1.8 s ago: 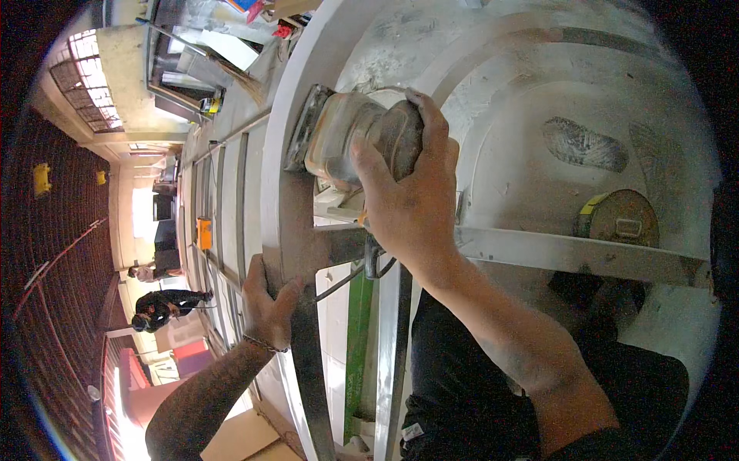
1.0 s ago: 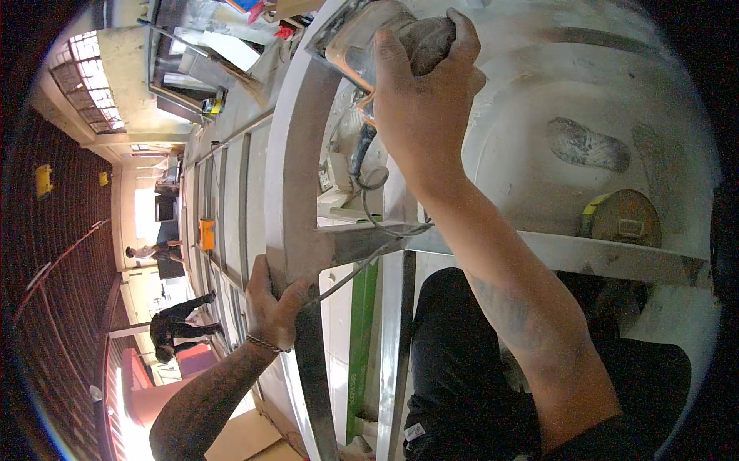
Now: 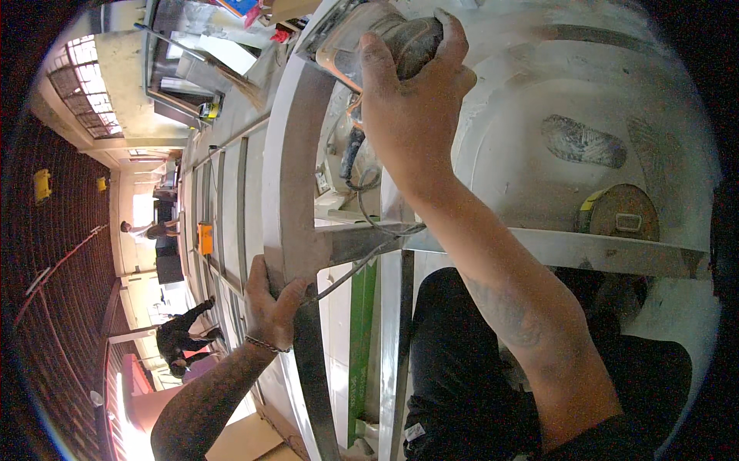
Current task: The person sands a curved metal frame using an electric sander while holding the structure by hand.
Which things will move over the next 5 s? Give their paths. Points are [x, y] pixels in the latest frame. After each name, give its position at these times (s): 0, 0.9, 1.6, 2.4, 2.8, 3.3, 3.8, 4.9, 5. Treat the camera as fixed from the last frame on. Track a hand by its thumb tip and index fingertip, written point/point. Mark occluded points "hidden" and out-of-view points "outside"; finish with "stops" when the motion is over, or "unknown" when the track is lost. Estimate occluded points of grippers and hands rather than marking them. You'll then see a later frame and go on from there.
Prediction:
orange and grey electric palm sander: [372, 45] [365, 58] [356, 86] [340, 131] [354, 90] [365, 56] [345, 92] [380, 30] [385, 26]
right hand: [378, 49]/[440, 29] [358, 55]/[440, 28] [355, 93]/[431, 55] [340, 142]/[403, 86] [352, 98]/[424, 56] [363, 62]/[441, 35] [339, 102]/[422, 52] [386, 32]/[459, 12] [390, 26]/[458, 17]

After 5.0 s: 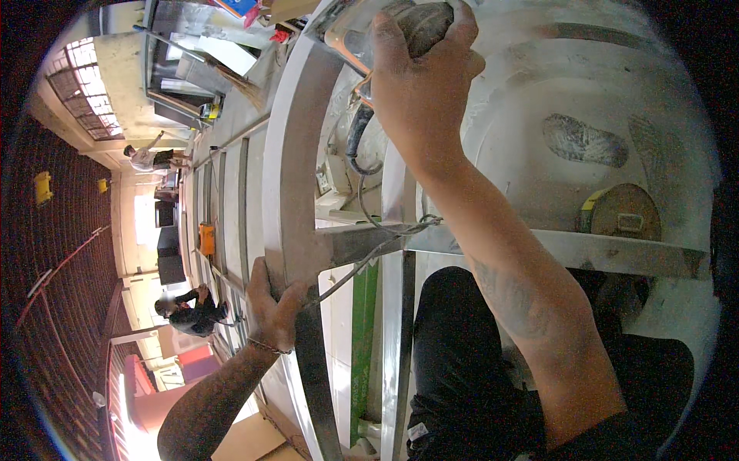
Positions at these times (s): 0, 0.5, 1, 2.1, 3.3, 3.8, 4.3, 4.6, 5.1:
orange and grey electric palm sander: [383, 27] [345, 87] [356, 77] [365, 49] [363, 57] [346, 112] [339, 154] [347, 125] [372, 47]
right hand: [388, 26]/[457, 17] [334, 93]/[421, 45] [354, 82]/[430, 41] [370, 56]/[429, 40] [363, 62]/[432, 35] [344, 128]/[422, 70] [345, 180]/[404, 104] [348, 146]/[411, 80] [366, 52]/[444, 21]

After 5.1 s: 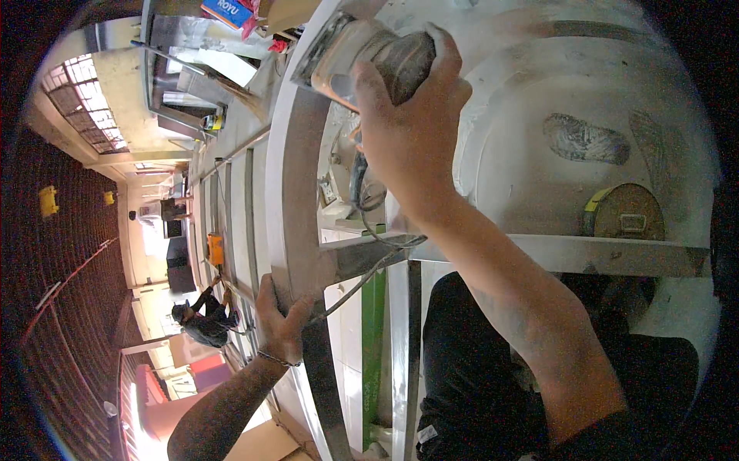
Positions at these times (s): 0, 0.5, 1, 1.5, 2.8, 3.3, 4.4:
orange and grey electric palm sander: [364, 63] [380, 28] [369, 37] [367, 44] [400, 8] [382, 15] [351, 74]
right hand: [358, 68]/[435, 31] [379, 34]/[455, 13] [371, 52]/[442, 21] [372, 62]/[442, 29] [404, 12]/outside [381, 25]/outside [346, 89]/[423, 38]

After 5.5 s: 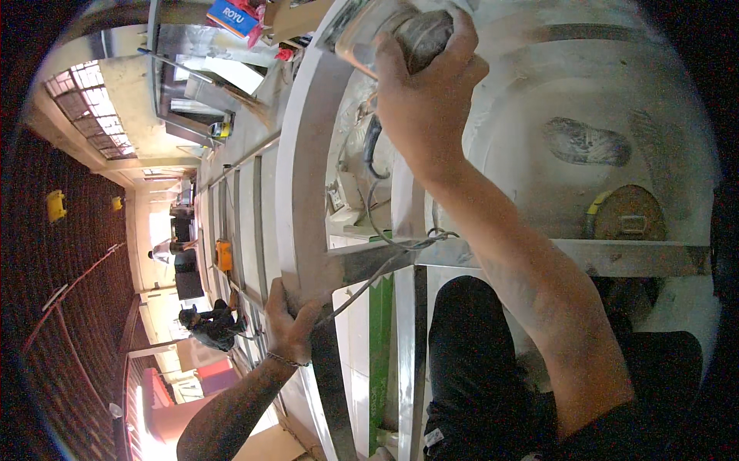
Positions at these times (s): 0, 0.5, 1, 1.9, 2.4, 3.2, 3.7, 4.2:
orange and grey electric palm sander: [387, 35] [374, 41] [378, 37] [378, 43] [336, 138] [361, 92] [387, 37] [340, 128]
right hand: [388, 47]/[459, 17] [379, 50]/[456, 16] [383, 47]/[458, 19] [387, 51]/[458, 16] [346, 155]/[387, 85] [362, 108]/[422, 52] [388, 50]/[459, 13] [348, 143]/[396, 73]

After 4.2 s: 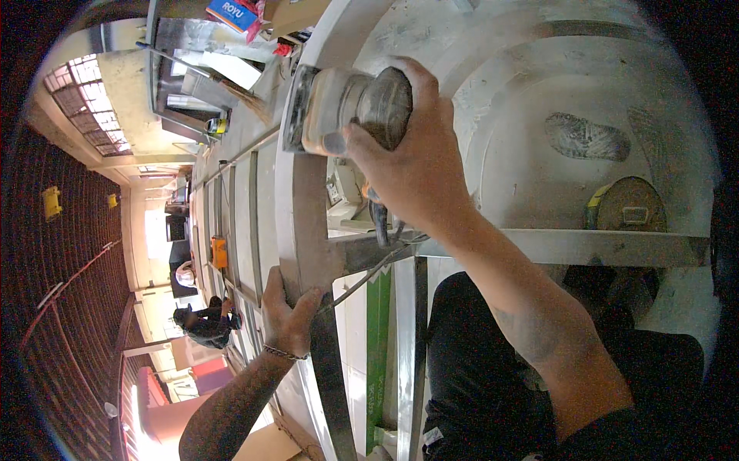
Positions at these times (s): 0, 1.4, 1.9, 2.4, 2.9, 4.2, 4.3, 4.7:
orange and grey electric palm sander: [345, 111] [389, 16] [343, 116] [352, 98] [398, 26] [396, 33] [384, 48] [393, 44]
right hand: [354, 126]/[403, 57] [384, 31]/outside [355, 134]/[399, 65] [356, 117]/[408, 53] [396, 39]/[466, 5] [391, 45]/[461, 20] [387, 62]/[454, 32] [387, 60]/[454, 26]

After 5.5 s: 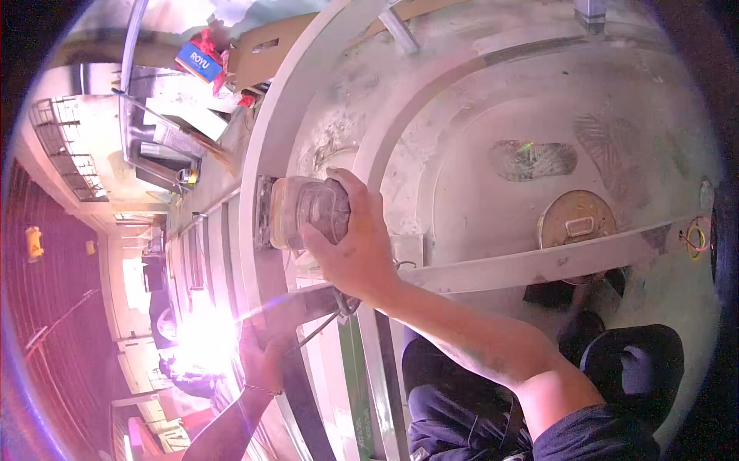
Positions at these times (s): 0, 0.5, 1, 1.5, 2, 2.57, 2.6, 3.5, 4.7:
orange and grey electric palm sander: [303, 212] [323, 114] [336, 83] [298, 186] [306, 171] [348, 83] [351, 80] [306, 173] [347, 84]
right hand: [311, 227]/[340, 168] [318, 131]/[372, 85] [332, 96]/[395, 60] [305, 202]/[340, 143] [311, 183]/[348, 124] [342, 91]/[401, 60] [345, 86]/[404, 58] [313, 180]/[354, 126] [340, 77]/[399, 48]

